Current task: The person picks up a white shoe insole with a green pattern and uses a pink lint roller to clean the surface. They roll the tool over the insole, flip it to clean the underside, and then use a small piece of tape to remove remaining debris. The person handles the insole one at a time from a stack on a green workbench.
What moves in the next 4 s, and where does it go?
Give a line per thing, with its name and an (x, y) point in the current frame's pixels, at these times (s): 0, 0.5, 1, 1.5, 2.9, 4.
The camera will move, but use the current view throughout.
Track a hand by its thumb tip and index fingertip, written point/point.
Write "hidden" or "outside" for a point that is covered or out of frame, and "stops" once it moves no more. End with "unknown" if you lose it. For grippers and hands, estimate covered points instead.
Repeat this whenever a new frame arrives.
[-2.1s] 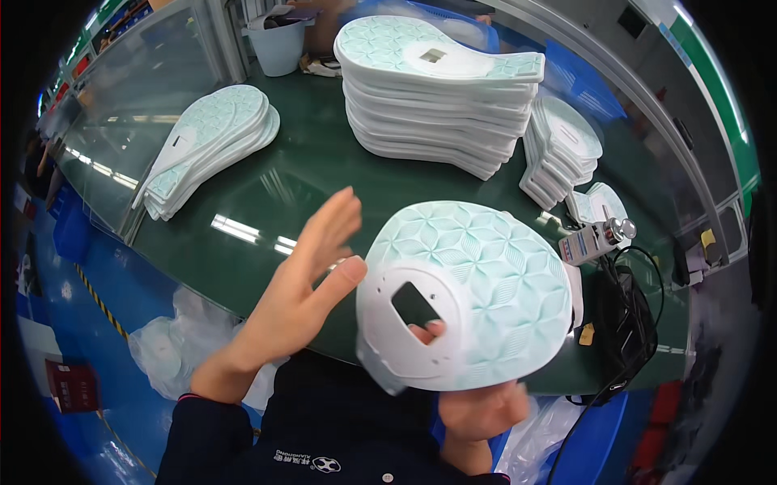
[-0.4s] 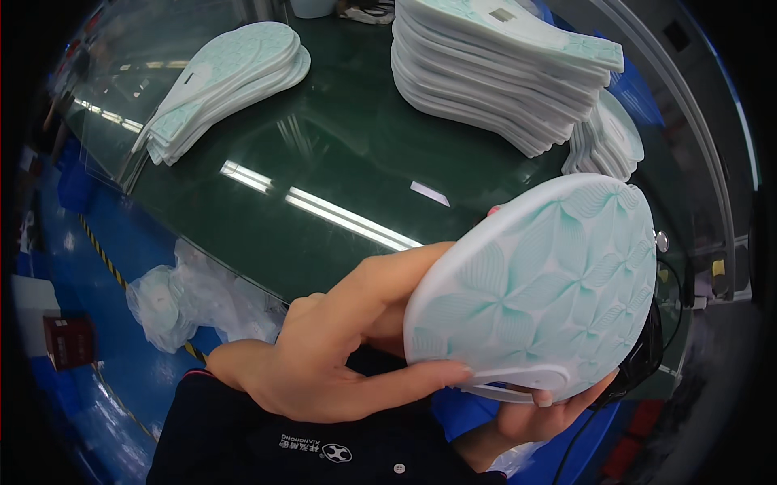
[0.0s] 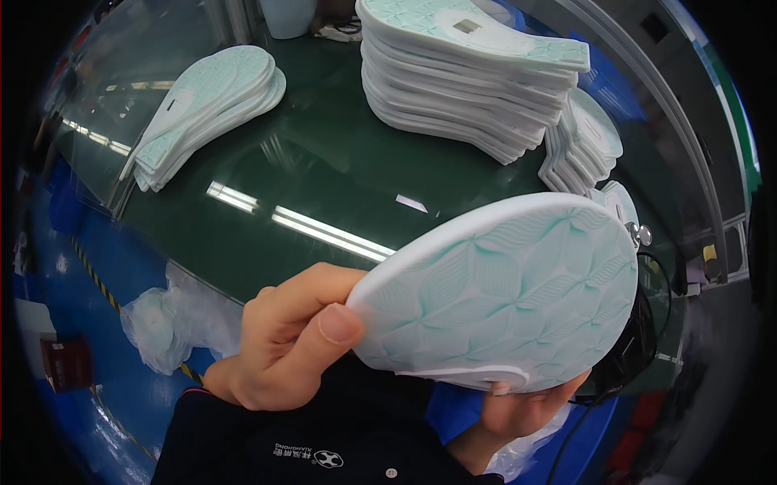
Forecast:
white curved insole-like panel with green leaf pattern: (500, 297) (498, 297) (500, 301) (501, 301) (471, 332) (506, 303)
left hand: (340, 319)/(383, 281) (329, 308)/(393, 291) (341, 320)/(393, 287) (323, 331)/(384, 279) (313, 442)/(414, 277) (435, 437)/(379, 157)
right hand: (579, 392)/(579, 321) (564, 384)/(578, 338) (543, 392)/(579, 345) (529, 393)/(577, 354) (547, 422)/(547, 349) (575, 398)/(543, 321)

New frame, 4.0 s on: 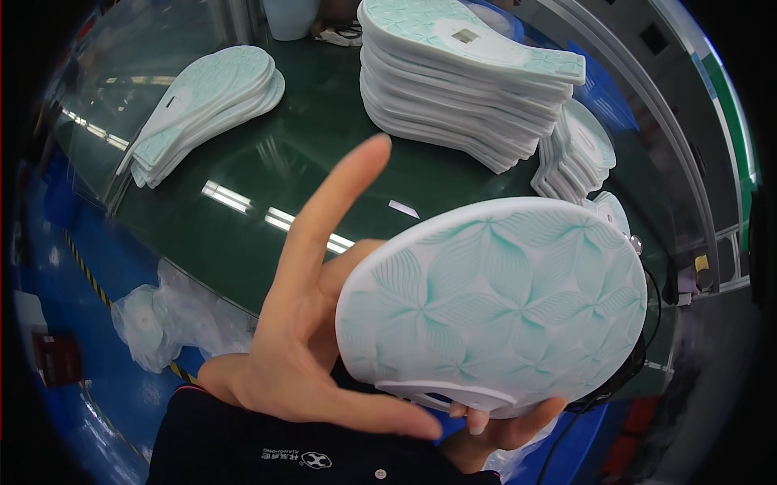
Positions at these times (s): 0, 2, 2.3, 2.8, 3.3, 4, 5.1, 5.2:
white curved insole-like panel with green leaf pattern: (495, 309) (454, 292) (442, 287) (413, 274) (366, 233) (377, 241) (366, 238) (374, 245)
pink lint roller: hidden hidden hidden (621, 278) (561, 281) (484, 236) (521, 252) (516, 236)
small tan piece of tape or sandpaper: hidden hidden hidden hidden hidden (505, 291) (545, 292) (545, 292)
left hand: (422, 436)/(377, 164) (311, 347)/(354, 269) (273, 335)/(342, 274) (298, 323)/(379, 261) (252, 208)/(337, 186) (251, 218)/(316, 196) (250, 221)/(281, 192) (253, 225)/(288, 192)
right hand: (562, 404)/(532, 328) (530, 328)/(562, 299) (518, 310)/(531, 293) (612, 340)/(614, 315) (572, 343)/(576, 320) (518, 293)/(528, 295) (530, 290)/(546, 274) (520, 270)/(533, 258)

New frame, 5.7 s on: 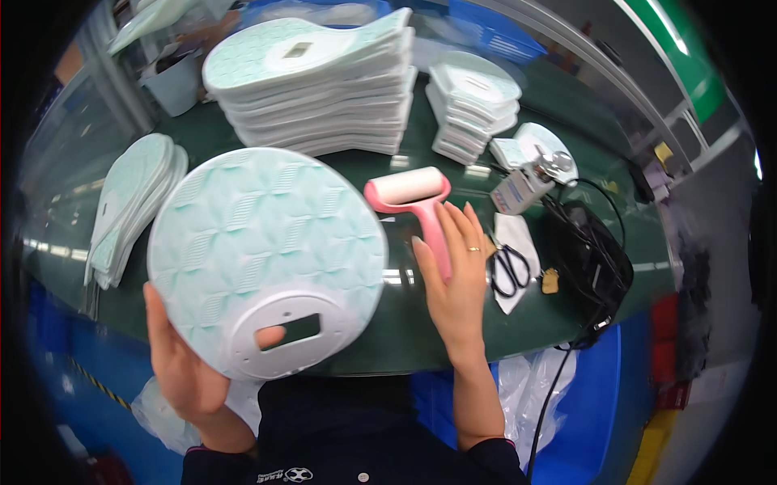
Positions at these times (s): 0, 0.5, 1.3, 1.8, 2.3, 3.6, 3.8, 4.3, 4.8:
white curved insole-like panel with green leaf pattern: (267, 261) (367, 284) (414, 284) (374, 288) (359, 291) (368, 301) (367, 299) (381, 303) (364, 296)
pink lint roller: (420, 206) (399, 201) (357, 191) stops
left hand: (153, 284)/(213, 240) (313, 408)/(291, 287) unknown
right hand: (423, 247)/(445, 210) (532, 333)/(484, 270) (569, 317)/(489, 271) (563, 310)/(491, 267) (547, 313)/(499, 263) (535, 313)/(500, 266) (530, 312)/(488, 266) (524, 314)/(496, 272) (542, 343)/(520, 284)

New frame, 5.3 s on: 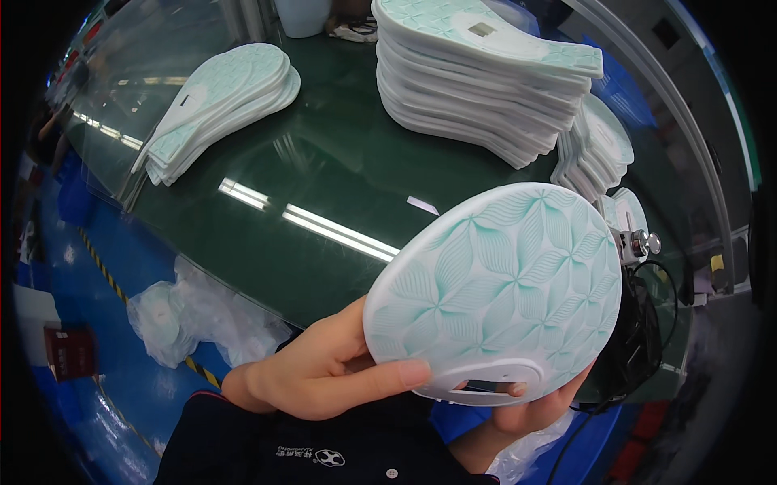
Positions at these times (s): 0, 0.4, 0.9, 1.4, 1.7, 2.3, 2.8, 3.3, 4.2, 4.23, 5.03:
white curved insole-like panel with green leaf pattern: (495, 297) (490, 290) (495, 302) (504, 295) (507, 299) (507, 305) (531, 301) (515, 308) (419, 240) (420, 244) (483, 273)
small tan piece of tape or sandpaper: hidden hidden hidden hidden hidden hidden hidden hidden (563, 288) (562, 288) (548, 385)
left hand: (414, 382)/(438, 282) (359, 347)/(396, 278) (390, 405)/(434, 374) (401, 360)/(433, 290) (366, 317)/(441, 295) (383, 371)/(449, 321) (438, 374)/(465, 307) (420, 436)/(477, 367) (332, 280)/(366, 238) (330, 283)/(366, 239) (393, 331)/(458, 304)
right hand: (579, 362)/(570, 318) (559, 367)/(578, 327) (566, 383)/(574, 330) (561, 378)/(584, 333) (552, 372)/(594, 342) (538, 379)/(606, 350) (542, 397)/(601, 366) (517, 406)/(594, 365) (568, 299)/(581, 297) (567, 298)/(580, 298) (566, 385)/(569, 346)

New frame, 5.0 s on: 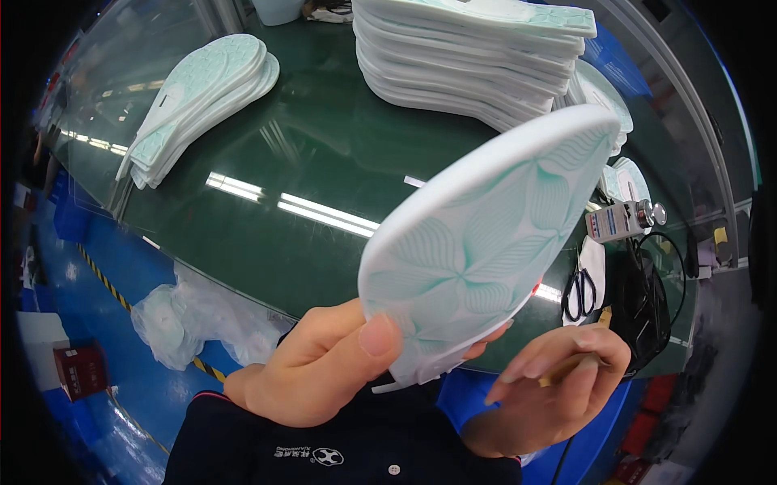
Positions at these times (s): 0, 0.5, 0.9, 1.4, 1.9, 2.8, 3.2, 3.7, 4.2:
white curved insole-like panel with green leaf pattern: (476, 252) (497, 270) (495, 271) (499, 274) (489, 268) (490, 259) (509, 269) (495, 259) (496, 238)
small tan piece of tape or sandpaper: (555, 375) (547, 391) (539, 388) (534, 388) hidden hidden hidden hidden hidden
left hand: (375, 324)/(452, 288) (390, 347)/(452, 314) (405, 349)/(460, 313) (402, 358)/(459, 325) (387, 314)/(467, 303) (313, 214)/(423, 222) (326, 288)/(420, 262) (275, 286)/(350, 223) (236, 267)/(299, 198)
right hand: (575, 375)/(577, 330) (490, 369)/(545, 350) (473, 355)/(524, 351) (470, 353)/(520, 352) (595, 280)/(602, 272) (550, 376)/(559, 305) (599, 353)/(594, 296) (593, 350)/(583, 287) (602, 351)/(590, 284)

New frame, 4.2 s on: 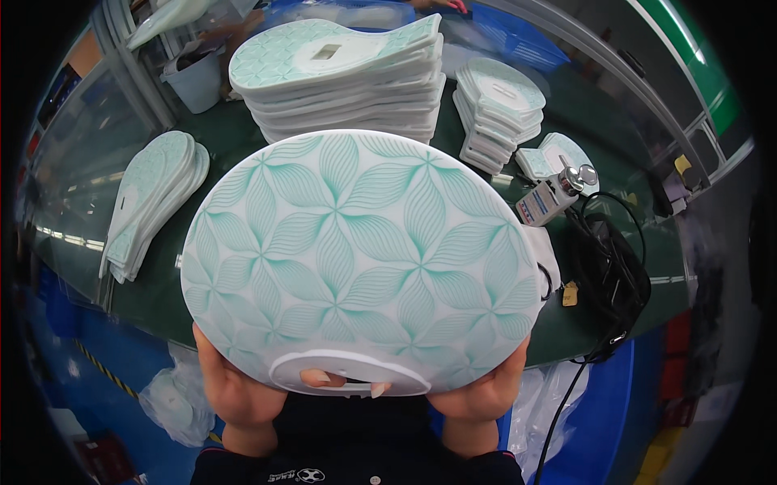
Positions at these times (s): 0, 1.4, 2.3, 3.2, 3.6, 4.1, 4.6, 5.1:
white curved insole-like panel with green leaf pattern: (359, 267) (367, 276) (329, 371) (343, 374) (359, 382) (360, 388) (363, 384) (365, 381)
small tan piece of tape or sandpaper: hidden hidden hidden (441, 397) (454, 417) (453, 427) (461, 425) (465, 423)
left hand: (192, 330)/(220, 274) (189, 345)/(219, 299) (298, 367)/(287, 327) (303, 386)/(326, 349) (311, 397)/(340, 368) (313, 404)/(337, 376) (316, 398)/(343, 373) (324, 398)/(347, 370)
right hand: (531, 335)/(483, 277) (560, 404)/(495, 381) (508, 273)/(520, 257) (417, 388)/(443, 372) (401, 397)/(452, 383) (401, 398)/(443, 391) (403, 395)/(443, 393) (400, 395)/(428, 400)

